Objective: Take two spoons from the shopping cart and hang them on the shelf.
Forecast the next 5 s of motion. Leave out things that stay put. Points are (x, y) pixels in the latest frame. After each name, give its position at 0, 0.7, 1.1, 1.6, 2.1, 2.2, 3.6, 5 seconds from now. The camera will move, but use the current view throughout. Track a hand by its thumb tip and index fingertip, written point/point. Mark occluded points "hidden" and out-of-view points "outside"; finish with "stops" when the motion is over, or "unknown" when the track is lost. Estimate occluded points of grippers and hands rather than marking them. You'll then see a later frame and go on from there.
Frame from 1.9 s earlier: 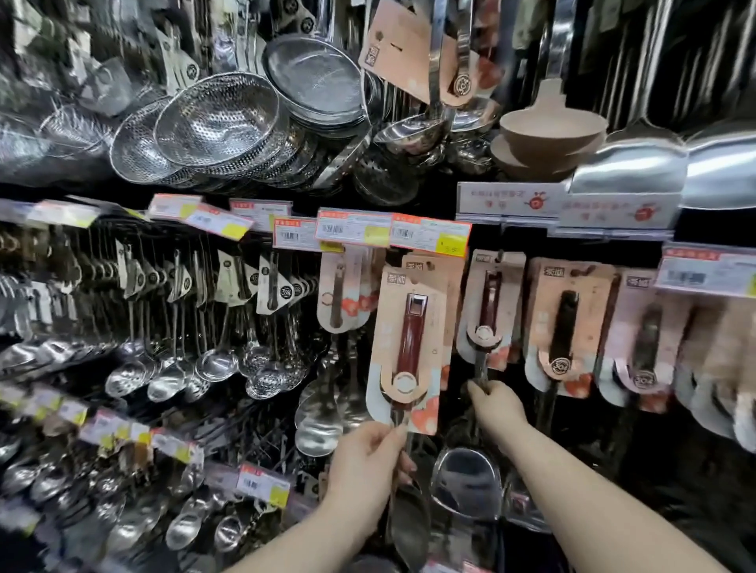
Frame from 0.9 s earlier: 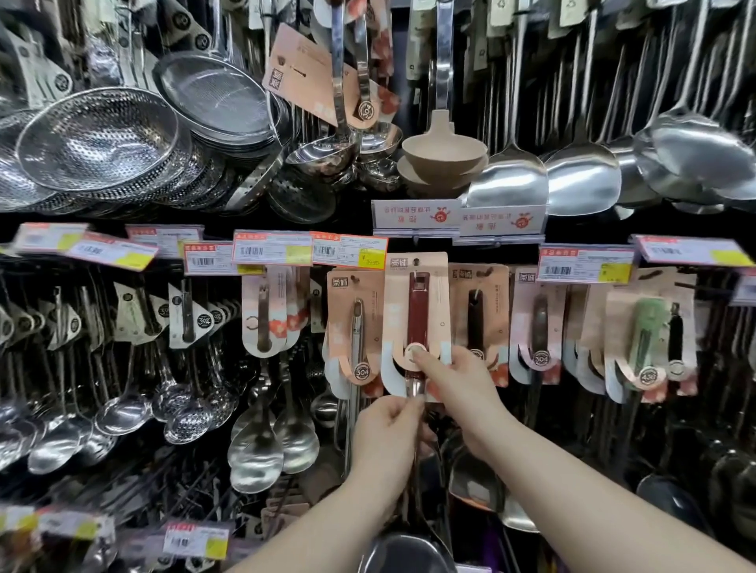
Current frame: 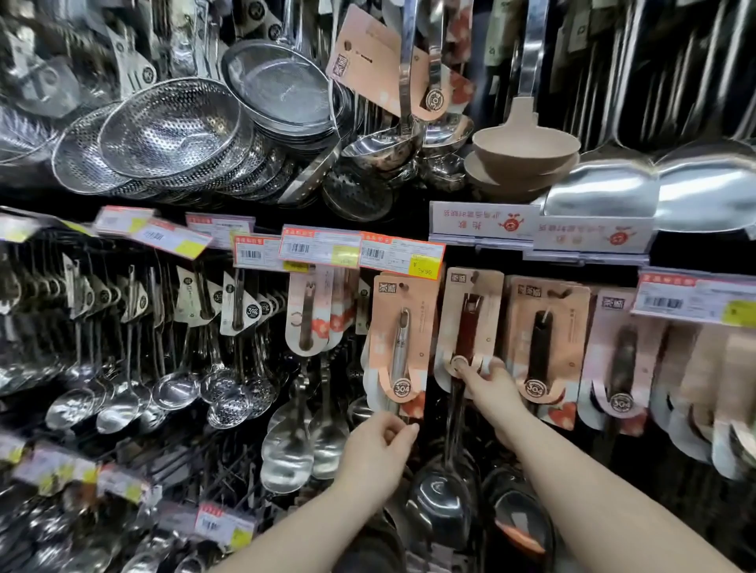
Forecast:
left hand: (414, 421)/(411, 435) outside/(484, 554) unknown
right hand: (455, 357)/(467, 362) outside unknown

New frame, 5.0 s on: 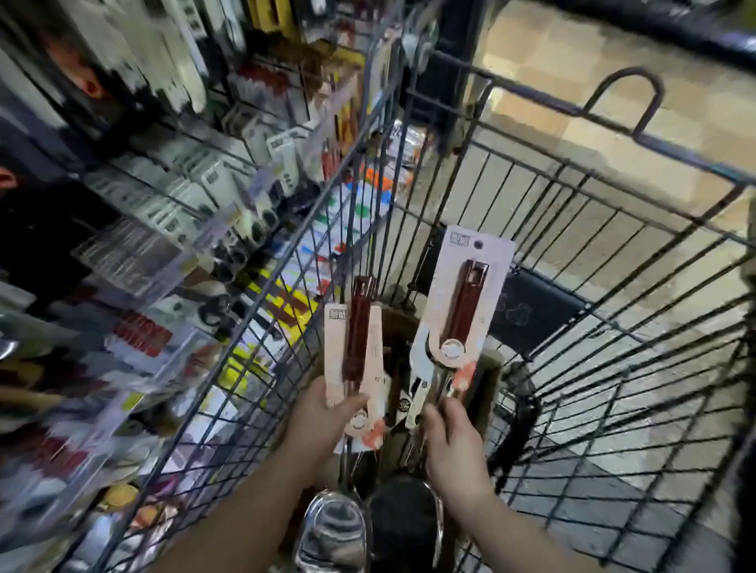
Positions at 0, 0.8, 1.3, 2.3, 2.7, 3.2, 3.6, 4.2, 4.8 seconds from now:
red-handled wide spatula with pale pink card: (438, 388) outside hidden hidden hidden hidden hidden hidden hidden
red-handled spatula with loose peach card: (351, 419) outside hidden hidden hidden hidden hidden hidden hidden
left hand: (360, 399)/(356, 386) outside unknown
right hand: (428, 402)/(425, 413) outside unknown

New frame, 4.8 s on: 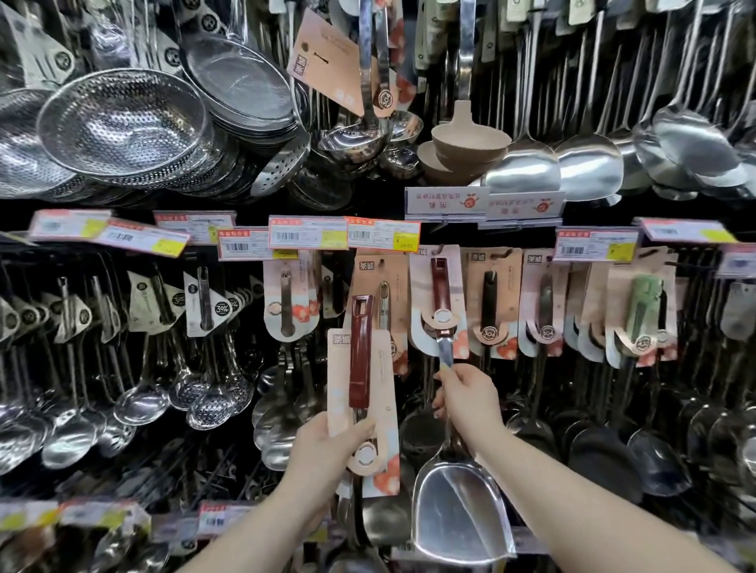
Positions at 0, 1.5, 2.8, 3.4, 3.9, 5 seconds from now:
red-handled wide spatula with pale pink card: (446, 384) (454, 266) stops
red-handled spatula with loose peach card: (358, 435) (452, 370) (435, 349) (436, 355) (439, 353) (438, 360)
left hand: (370, 423)/(373, 421) (470, 343)/(467, 343) (450, 338)/(439, 342) (446, 352)/(405, 341) (453, 359)/(405, 337) (636, 533)/(591, 452)
right hand: (443, 366)/(435, 385) (449, 301)/(446, 303) (431, 324)/(446, 316) (434, 334)/(444, 330) (437, 340)/(446, 336) (679, 553)/(689, 510)

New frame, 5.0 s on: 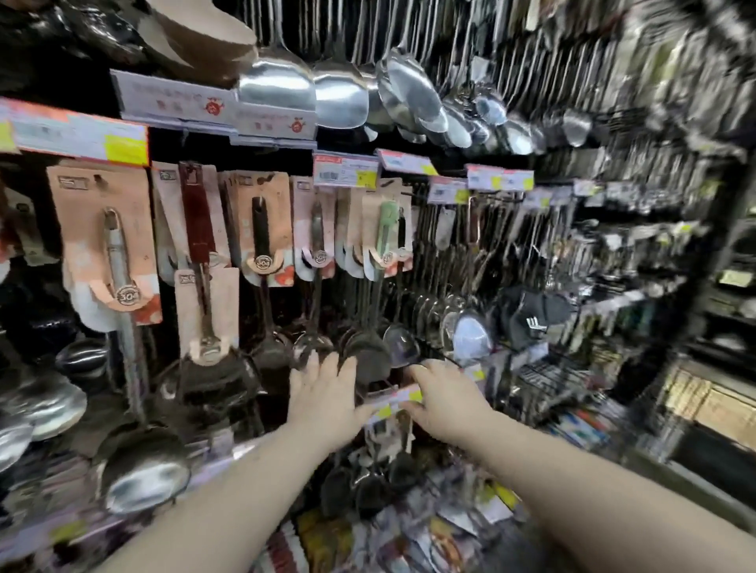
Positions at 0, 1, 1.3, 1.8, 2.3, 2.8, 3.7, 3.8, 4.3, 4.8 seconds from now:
wooden-handled steel ladle with grey-white card: hidden (699, 551) (699, 551) (699, 551) (699, 551) (698, 555) (704, 496) (706, 484) (685, 421) (622, 386)
wooden-handled steel ladle with grey-white card: hidden (666, 532) (666, 532) (666, 532) (666, 532) (665, 541) (665, 495) (661, 484) (652, 416) (604, 402)
left hand: (376, 396)/(350, 349) outside/(742, 489) outside/(749, 498) (689, 488)/(671, 478) (674, 520)/(668, 524) (671, 546)/(658, 542) (664, 496)/(668, 505) (661, 481)/(657, 491) (650, 414)/(659, 426) (604, 402)/(618, 418)
right hand: (400, 398)/(408, 369) outside outside outside (712, 541)/(706, 541) (691, 555)/(694, 565) (700, 498)/(701, 501) (702, 488)/(705, 489) (685, 425)/(686, 430) (625, 390)/(622, 394)

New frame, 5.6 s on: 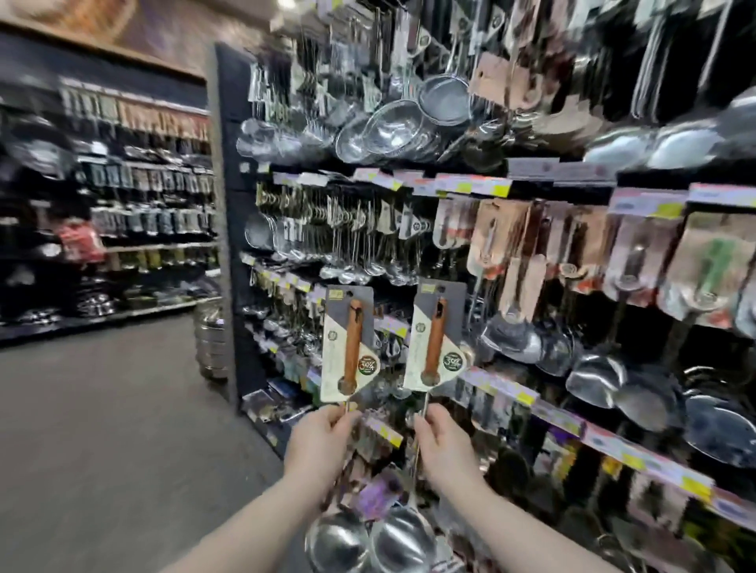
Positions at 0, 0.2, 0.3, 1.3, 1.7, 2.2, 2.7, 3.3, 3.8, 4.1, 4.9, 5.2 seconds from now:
wooden-handled steel ladle with grey-white card: (425, 408) (389, 363) (385, 338) (397, 273) (399, 268) (405, 269) (402, 253) (405, 248) (425, 255) (440, 257) (399, 273) (399, 273)
wooden-handled steel ladle with grey-white card: (347, 411) (328, 362) (330, 335) (366, 270) (373, 265) (379, 267) (383, 263) (385, 262) (381, 254) (382, 252) stops
left hand: (356, 407)/(348, 435) (335, 360)/(326, 384) (336, 334)/(330, 354) (369, 265)/(364, 276) (375, 260)/(372, 272) (382, 263)/(377, 274) (385, 257)/(383, 269) (386, 256)/(382, 269) (383, 248)/(381, 259) stops
right hand: (415, 414)/(425, 437) (381, 366)/(383, 378) (378, 342)/(378, 353) (387, 269)/(383, 276) (387, 263)/(384, 270) (392, 264)/(389, 271) (389, 246)/(387, 256) (390, 239)/(389, 249) (412, 239)/(412, 249) (426, 245)/(433, 245) (385, 241)/(389, 241) (386, 236)/(388, 235)

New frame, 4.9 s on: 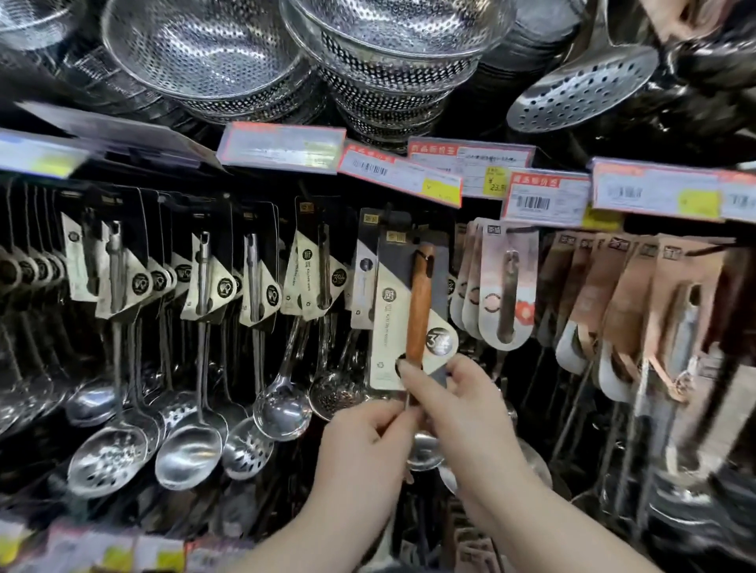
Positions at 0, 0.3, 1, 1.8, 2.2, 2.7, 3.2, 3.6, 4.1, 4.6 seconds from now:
wooden-handled steel ladle with grey-white card: (409, 402) (443, 415) (457, 374) (440, 358) (428, 343) (428, 345) (428, 345) (428, 345) hidden hidden
left hand: (419, 393)/(433, 439) (450, 406)/(470, 467) (462, 356)/(463, 408) (432, 354)/(435, 370) (399, 356)/(398, 355) (404, 394)/(383, 380) (585, 571)/(515, 472) unknown
right hand: (396, 366)/(399, 361) (435, 364)/(433, 354) (452, 314)/(449, 315) (438, 306)/(439, 314) (429, 305)/(437, 317) (416, 377)/(435, 351) (622, 564)/(615, 498) unknown

